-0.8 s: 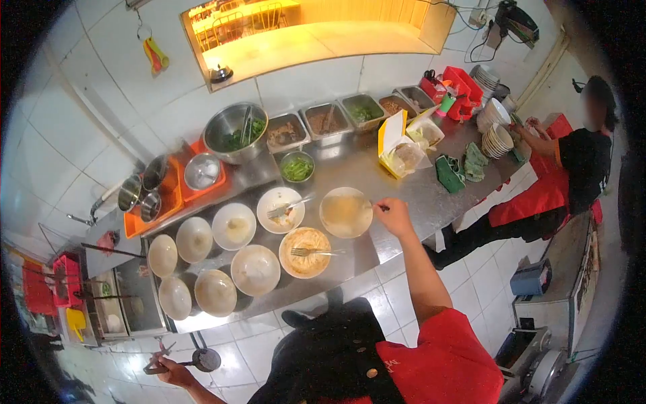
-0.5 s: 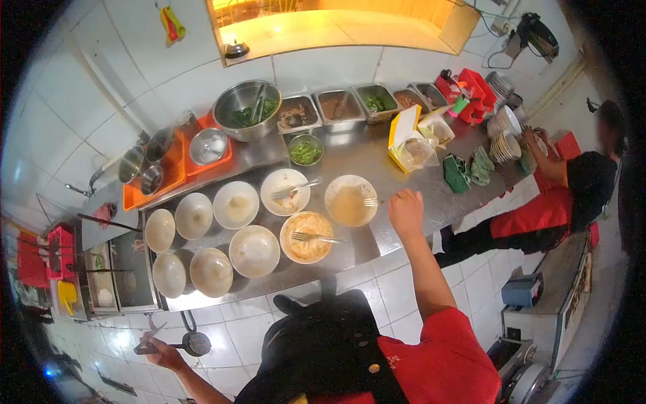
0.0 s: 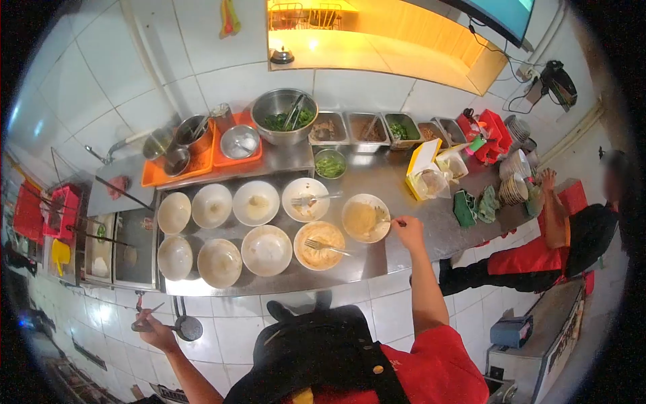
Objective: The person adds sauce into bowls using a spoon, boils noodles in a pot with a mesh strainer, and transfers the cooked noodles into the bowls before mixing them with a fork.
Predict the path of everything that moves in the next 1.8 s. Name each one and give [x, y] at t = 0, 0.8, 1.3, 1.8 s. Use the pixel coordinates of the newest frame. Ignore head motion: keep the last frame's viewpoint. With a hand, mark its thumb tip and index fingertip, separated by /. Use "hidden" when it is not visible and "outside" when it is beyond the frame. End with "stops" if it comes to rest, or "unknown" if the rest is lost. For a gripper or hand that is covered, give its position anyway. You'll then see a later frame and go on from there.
right hand: [394, 222]/[396, 223] [381, 215]/[384, 218] [400, 222]/[400, 224] [395, 222]/[395, 223]

